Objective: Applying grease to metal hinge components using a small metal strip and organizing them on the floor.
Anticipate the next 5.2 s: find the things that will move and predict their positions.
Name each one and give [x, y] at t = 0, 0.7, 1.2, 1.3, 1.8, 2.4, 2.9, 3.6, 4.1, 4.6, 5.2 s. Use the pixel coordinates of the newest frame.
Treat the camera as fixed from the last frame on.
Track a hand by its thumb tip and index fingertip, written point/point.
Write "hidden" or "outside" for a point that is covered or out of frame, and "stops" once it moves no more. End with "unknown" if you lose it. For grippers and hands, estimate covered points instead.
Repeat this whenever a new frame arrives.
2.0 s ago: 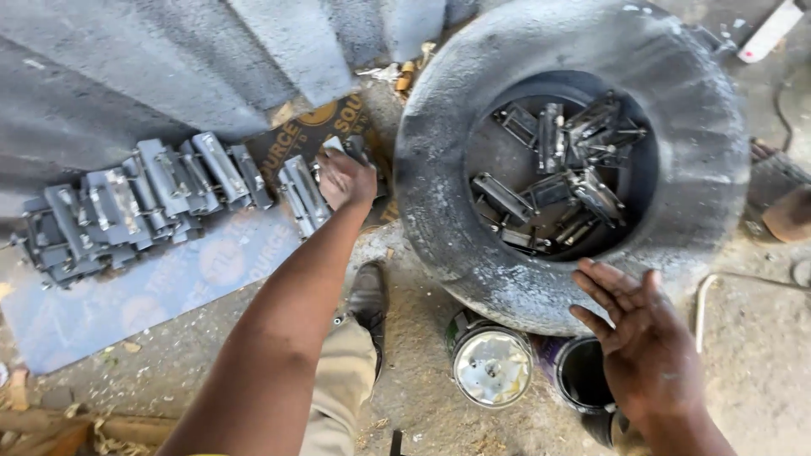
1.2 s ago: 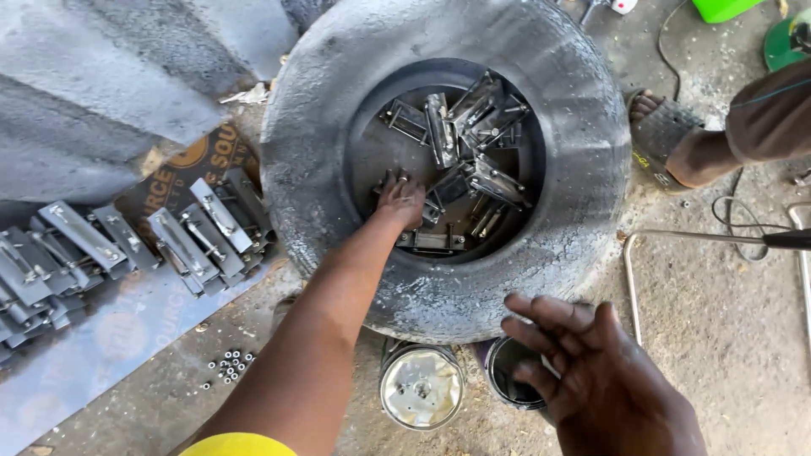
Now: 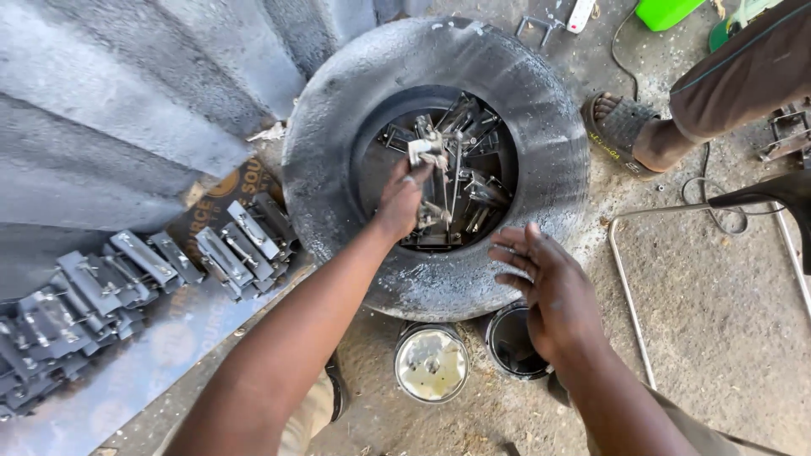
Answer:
metal hinge assembly with two U-bolts: [428, 171] [445, 263] [464, 271] [467, 272] [459, 279] [446, 303] [466, 330] [489, 302] [482, 280] stops
left hand: [437, 158]/[429, 149] [453, 270]/[444, 240] [483, 275]/[467, 249] [486, 278]/[468, 250] [483, 285]/[481, 251] [459, 296]/[477, 274] [473, 305]/[510, 335] [509, 353]/[509, 302] [493, 302]/[481, 278] [480, 313]/[482, 253] [500, 291]/[484, 263]
right hand: [532, 229]/[500, 231] [445, 281]/[456, 230] [453, 288]/[469, 228] [455, 291]/[473, 236] [454, 291]/[472, 220] [450, 307]/[471, 221] [551, 233]/[479, 242] [526, 223]/[467, 238] [531, 222]/[487, 243] [529, 224]/[496, 255] [548, 208]/[496, 231]

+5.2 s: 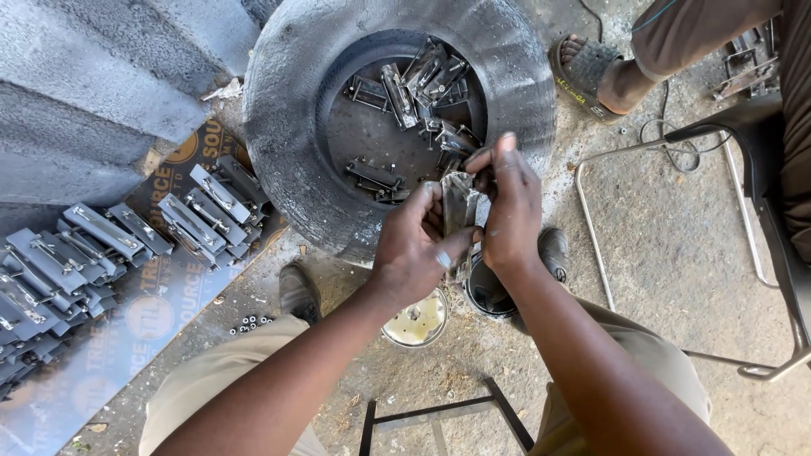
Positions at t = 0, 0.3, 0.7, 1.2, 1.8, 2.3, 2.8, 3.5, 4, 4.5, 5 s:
metal hinge assembly with two U-bolts: [457, 218] [445, 208] [404, 192] [387, 186] [367, 192] [402, 175] [417, 173] [384, 181] [370, 180] [377, 190] [370, 190]
small steel hex nut: hidden hidden hidden hidden hidden hidden hidden hidden [354, 111] [372, 125] [367, 124]
left hand: [477, 231]/[460, 206] [445, 187]/[440, 184] [338, 144]/[381, 149] [322, 158]/[364, 156] [337, 152]/[378, 169] [386, 151]/[382, 175] [363, 179]/[400, 193] [334, 147]/[367, 134] [295, 125]/[327, 116] [310, 132]/[354, 127] [305, 129]/[354, 126]
right hand: [519, 142]/[470, 172] [484, 149]/[461, 163] [435, 189]/[428, 169] [419, 223]/[417, 225] [408, 237]/[406, 223] [407, 205]/[437, 191] [461, 143]/[454, 166] [433, 175]/[426, 199] [417, 201]/[416, 211] [412, 215]/[406, 201] [416, 216]/[398, 200]

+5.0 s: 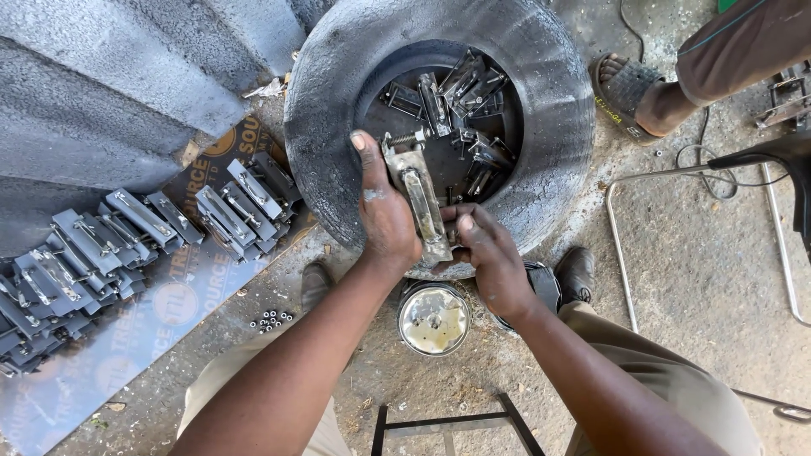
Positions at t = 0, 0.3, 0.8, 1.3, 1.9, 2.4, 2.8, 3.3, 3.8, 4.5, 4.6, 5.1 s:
small steel hex nut: [421, 136] [418, 134] [411, 134] [406, 132] [416, 138] [402, 133] [402, 130] [409, 135] [414, 135] [425, 144] stops
left hand: [364, 138]/[404, 136] [357, 121]/[376, 141] [360, 120]/[366, 151] [355, 125]/[372, 143] [357, 122]/[374, 144] [350, 125]/[363, 149] [358, 117]/[373, 144] [363, 127]/[393, 143] [367, 136]/[407, 148] [360, 139]/[413, 162] [358, 139]/[412, 160] [353, 141]/[411, 163]
right hand: [460, 229]/[441, 212] [457, 241]/[439, 220] [454, 230]/[438, 228] [462, 236]/[445, 207] [457, 238]/[443, 202] [447, 236]/[444, 227] [446, 237]/[441, 223] [444, 238]/[442, 237] [445, 236]/[445, 224] [445, 248]/[449, 231] stops

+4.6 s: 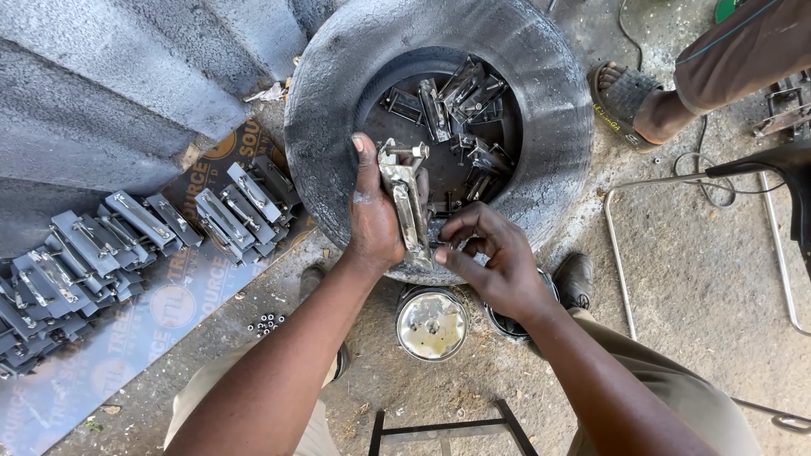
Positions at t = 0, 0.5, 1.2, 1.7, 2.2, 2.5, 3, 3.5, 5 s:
metal hinge assembly with two U-bolts: [407, 206] [404, 205] [422, 224] [470, 229] [465, 223] [468, 221] [469, 224] [468, 223] [455, 229]
small steel hex nut: [444, 246] [447, 236] hidden hidden [486, 241] [489, 238] [491, 237] [492, 232] [495, 221]
small steel hex nut: [422, 151] [420, 150] [451, 168] [468, 184] [484, 198] [489, 200] [490, 208] [492, 204] [493, 198]
small steel hex nut: hidden hidden [469, 192] [468, 211] [466, 230] [469, 231] [468, 232] [468, 234] [457, 226]
left hand: [357, 144]/[411, 166] [352, 147]/[410, 169] [398, 147]/[443, 199] [468, 193]/[463, 210] [461, 193]/[452, 207] [453, 194]/[452, 206] [454, 198]/[454, 207] [450, 195]/[451, 201] [441, 179]/[435, 171]
right hand: [443, 250]/[446, 237] [444, 252]/[448, 236] [490, 202]/[478, 191] [502, 190]/[477, 199] [496, 208]/[475, 193] [497, 209]/[478, 190] [496, 207]/[474, 190] [499, 204]/[478, 186] [500, 199]/[491, 186]

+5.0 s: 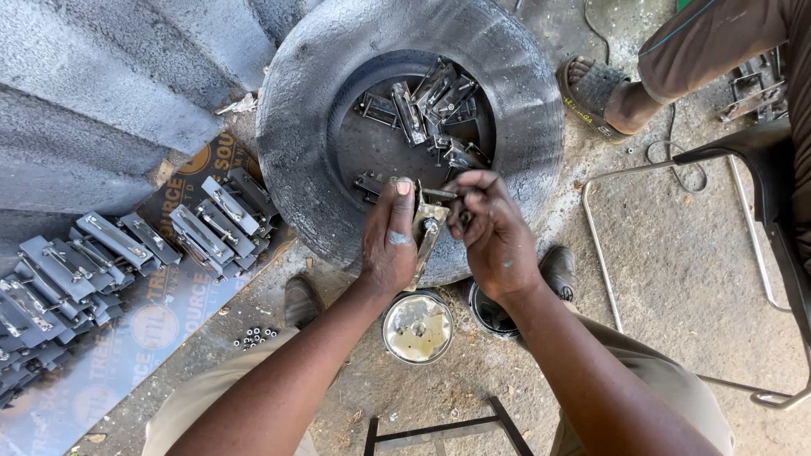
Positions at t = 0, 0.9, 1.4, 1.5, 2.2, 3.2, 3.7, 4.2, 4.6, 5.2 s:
small steel hex nut: [430, 224] [445, 209] [455, 200] [455, 200] [457, 200] [461, 203] [462, 210] [464, 206] [456, 195] [456, 200]
left hand: [408, 178]/[406, 171] [420, 195]/[424, 209] [427, 194]/[421, 189] [427, 200]/[421, 193] [425, 199]/[420, 184] [422, 200]/[414, 189] [434, 206]/[428, 197] [432, 205]/[423, 191] [419, 195]/[413, 186] [421, 195]/[415, 193]
right hand: [468, 196]/[459, 183] [446, 207]/[434, 207] [454, 202]/[423, 197] [460, 195]/[426, 198] [455, 211]/[425, 195] [463, 211]/[441, 182] [463, 204]/[443, 172] [462, 196]/[445, 184] [461, 198]/[454, 184] [457, 202]/[452, 190]

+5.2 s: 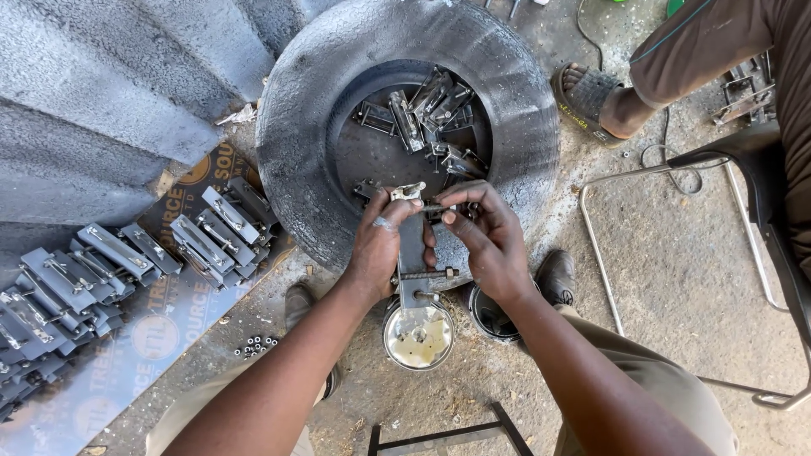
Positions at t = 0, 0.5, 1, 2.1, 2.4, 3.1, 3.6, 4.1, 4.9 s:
metal hinge assembly with two U-bolts: [412, 246] [412, 245] [410, 244] [384, 229] stops
small steel hex nut: [452, 209] [453, 208] [472, 204] [446, 227] [443, 234] hidden hidden hidden hidden
small steel hex nut: [450, 272] [450, 273] [448, 273] [427, 234] [419, 244] [424, 233] [424, 237] [424, 229] [430, 230]
left hand: [418, 204]/[412, 202] [421, 203]/[416, 203] [417, 204]/[413, 200] [372, 187]/[365, 192] [375, 187]/[364, 189] [368, 184]/[357, 176] [367, 185]/[359, 176] [365, 185]/[355, 175] [370, 186]/[365, 174]
right hand: [453, 211]/[448, 200] [449, 211]/[450, 196] [472, 207]/[465, 191] [424, 233]/[420, 223] [415, 241]/[413, 234] [423, 226]/[421, 216] [428, 230]/[418, 230] [430, 232]/[427, 221] [434, 225]/[425, 224]

